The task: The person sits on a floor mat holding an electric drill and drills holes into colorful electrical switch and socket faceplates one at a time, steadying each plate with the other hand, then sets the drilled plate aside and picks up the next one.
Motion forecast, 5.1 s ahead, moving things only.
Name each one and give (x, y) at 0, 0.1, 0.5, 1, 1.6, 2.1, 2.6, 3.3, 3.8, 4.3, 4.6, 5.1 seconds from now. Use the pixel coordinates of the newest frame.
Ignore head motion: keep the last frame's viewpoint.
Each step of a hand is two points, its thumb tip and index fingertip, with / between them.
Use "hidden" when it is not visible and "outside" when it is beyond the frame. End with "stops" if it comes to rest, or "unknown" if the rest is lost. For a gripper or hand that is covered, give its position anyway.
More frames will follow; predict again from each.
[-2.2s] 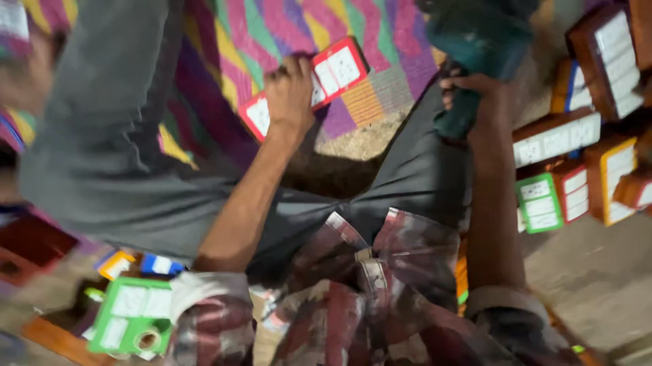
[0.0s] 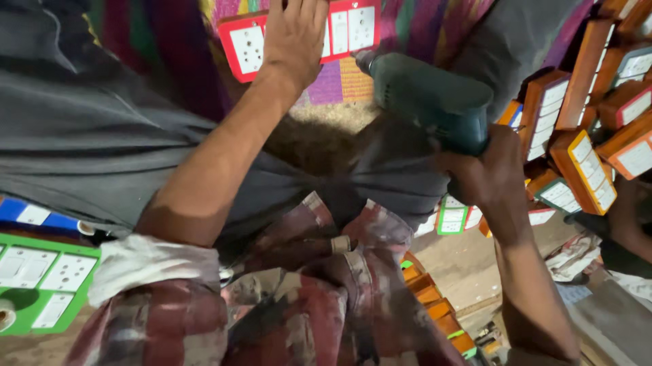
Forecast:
teal electric drill: (433, 102) (434, 99) (450, 124) (448, 113) (447, 109) (435, 103) (436, 95) (470, 93) (480, 87) (472, 88) (472, 86) (457, 75)
red-framed wooden switchboard: (300, 37) (301, 37) (307, 38) (305, 39) (305, 39) (304, 39) (305, 41) (306, 44) stops
right hand: (444, 160)/(450, 159) (439, 160)/(446, 157) (457, 183)/(453, 159) (449, 173)/(448, 154) (446, 171)/(444, 151) (448, 171)/(444, 162) (444, 150)/(448, 148) (473, 155)/(459, 127) (476, 153)/(469, 121) (469, 149)/(464, 118) (470, 150)/(460, 120) (465, 139)/(465, 122)

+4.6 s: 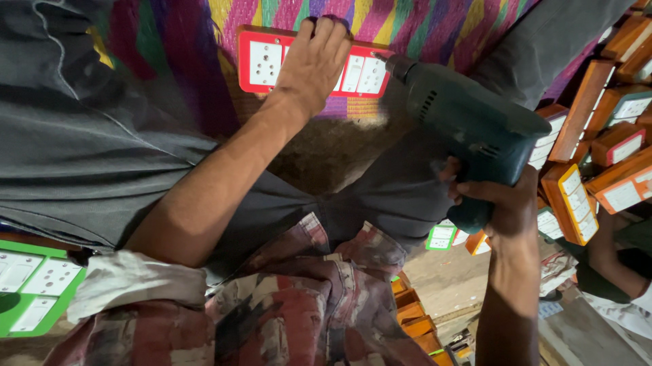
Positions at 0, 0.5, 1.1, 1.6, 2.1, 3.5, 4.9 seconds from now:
teal electric drill: (476, 126) (462, 113) (461, 110) (464, 132) (462, 190) (458, 157) (453, 123)
red-framed wooden switchboard: (316, 63) (314, 64) (311, 60) (309, 54) (315, 49) (303, 89) (305, 85)
left hand: (310, 72)/(328, 34) (314, 70)/(331, 31) (320, 61)/(328, 30) (300, 81)/(326, 19) (309, 85)/(305, 13) (324, 114)/(332, 43) (321, 105)/(329, 42)
right hand: (467, 190)/(461, 157) (463, 178)/(465, 161) (462, 168)/(461, 153) (455, 180)/(446, 153) (450, 236)/(445, 202) (448, 214)/(441, 184) (457, 184)/(456, 187)

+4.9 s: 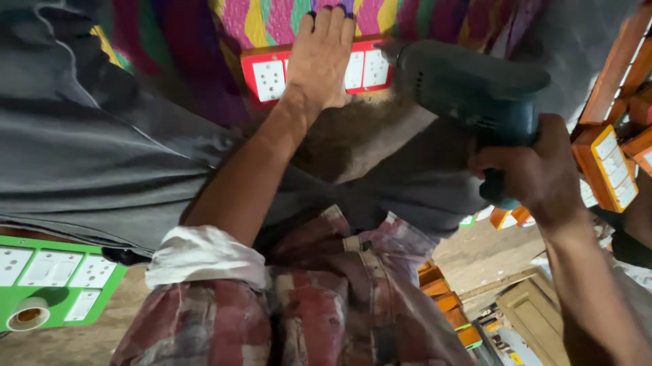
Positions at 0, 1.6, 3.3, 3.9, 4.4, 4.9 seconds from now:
teal electric drill: (477, 94) (476, 125) (447, 106) (487, 75) (486, 60) (479, 81)
red-framed wooden switchboard: (318, 69) (318, 49) hidden (370, 15) outside (166, 278)
left hand: (336, 88)/(339, 22) (340, 74)/outside unknown
right hand: (484, 157)/(483, 160) (467, 186)/(463, 157) (458, 178)/(454, 162) (470, 124)/(470, 105) (481, 85)/(472, 73) (459, 124)/(465, 104)

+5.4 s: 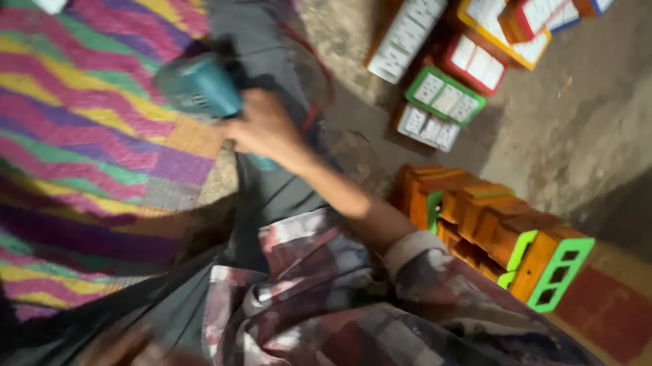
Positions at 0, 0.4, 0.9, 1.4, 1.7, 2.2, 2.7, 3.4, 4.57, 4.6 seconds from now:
teal electric drill: (204, 91) (189, 98) (177, 103) (199, 87) (213, 78) (202, 83) (187, 111) (182, 106) (179, 93) (179, 92)
white-faced wooden switchboard: (405, 37) (414, 24) (407, 51) (221, 102) (112, 159) (153, 150) (169, 153) stops
left hand: (191, 285)/(145, 280) (413, 67)/(381, 20) (410, 63)/(388, 46) (208, 159)/(203, 110) (114, 179)/(107, 161) (190, 176)/(132, 139) (182, 169)/(150, 134) (183, 161)/(152, 128) (178, 161)/(157, 140) (179, 162)/(157, 140)
right hand: (219, 128)/(229, 127) (210, 141)/(222, 144) (201, 147)/(212, 137) (226, 134)/(228, 130) (231, 113)/(229, 105) (230, 113)/(221, 97) (220, 156)/(213, 130) (218, 150)/(213, 129) (222, 137)/(211, 116) (221, 136)/(212, 117)

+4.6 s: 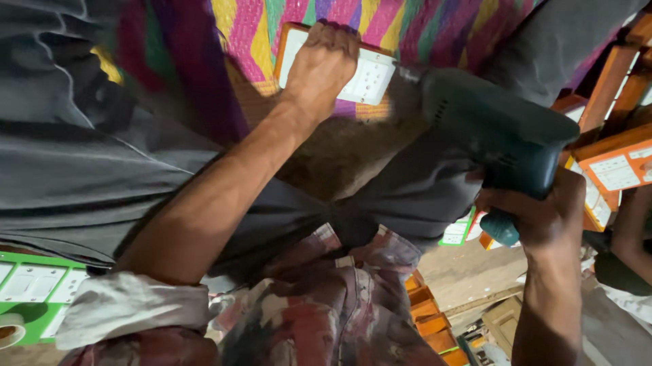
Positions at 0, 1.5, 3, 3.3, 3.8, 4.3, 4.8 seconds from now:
teal electric drill: (498, 132) (471, 103) (475, 155) (472, 153) (449, 152) (440, 147) (457, 158)
white-faced wooden switchboard: (336, 66) (335, 63) (337, 58) (335, 58) (336, 58) (332, 58) (310, 48)
left hand: (321, 78)/(340, 48) (319, 75)/(339, 44) (315, 68)/(336, 26) (313, 67)/(334, 25) (317, 68)/(335, 44) (316, 69)/(333, 46) (335, 58)/outside
right hand: (491, 194)/(488, 169) (475, 170)/(486, 169) (464, 218)/(459, 185) (464, 218)/(457, 184) (445, 217)/(444, 210) (441, 213)/(445, 206) (444, 203)/(440, 180)

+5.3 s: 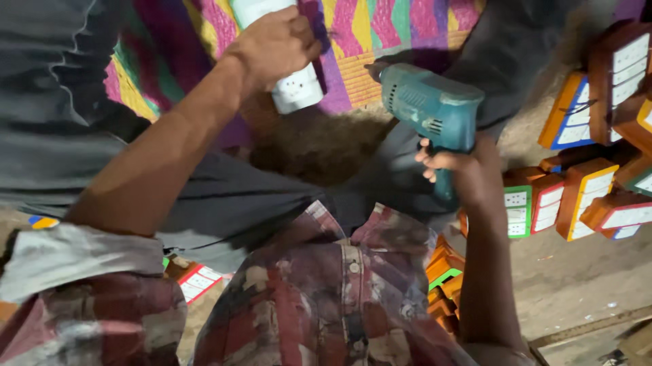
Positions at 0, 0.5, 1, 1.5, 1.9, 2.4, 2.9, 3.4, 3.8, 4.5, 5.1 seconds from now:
teal electric drill: (433, 110) (444, 119) (428, 123) (427, 127) (422, 130) (420, 132) (419, 131) (417, 132) (417, 135) (393, 128) (442, 119)
white-faced wooden switchboard: (279, 51) (302, 69) (306, 73) (305, 71) (305, 70) (305, 70) (305, 70) (305, 70) (305, 70) (308, 71) (310, 74)
left hand: (278, 68)/(310, 38) (314, 94)/(293, 52) (315, 91)/(299, 49) (313, 87)/(297, 42) (313, 83)/(296, 38) (314, 86)/(298, 40) (311, 82)/(297, 51) (312, 80)/(297, 50) (311, 83)/(297, 50) (307, 86)/(300, 55) (309, 84)/(307, 60)
right hand: (436, 156)/(426, 141) (446, 173)/(437, 151) (433, 190)/(426, 157) (432, 192)/(423, 159) (426, 194)/(420, 164) (425, 196)/(417, 169) (425, 196)/(417, 166) (422, 197)/(416, 173) (422, 200)/(421, 179) (406, 182)/(424, 182) (447, 171)/(439, 133)

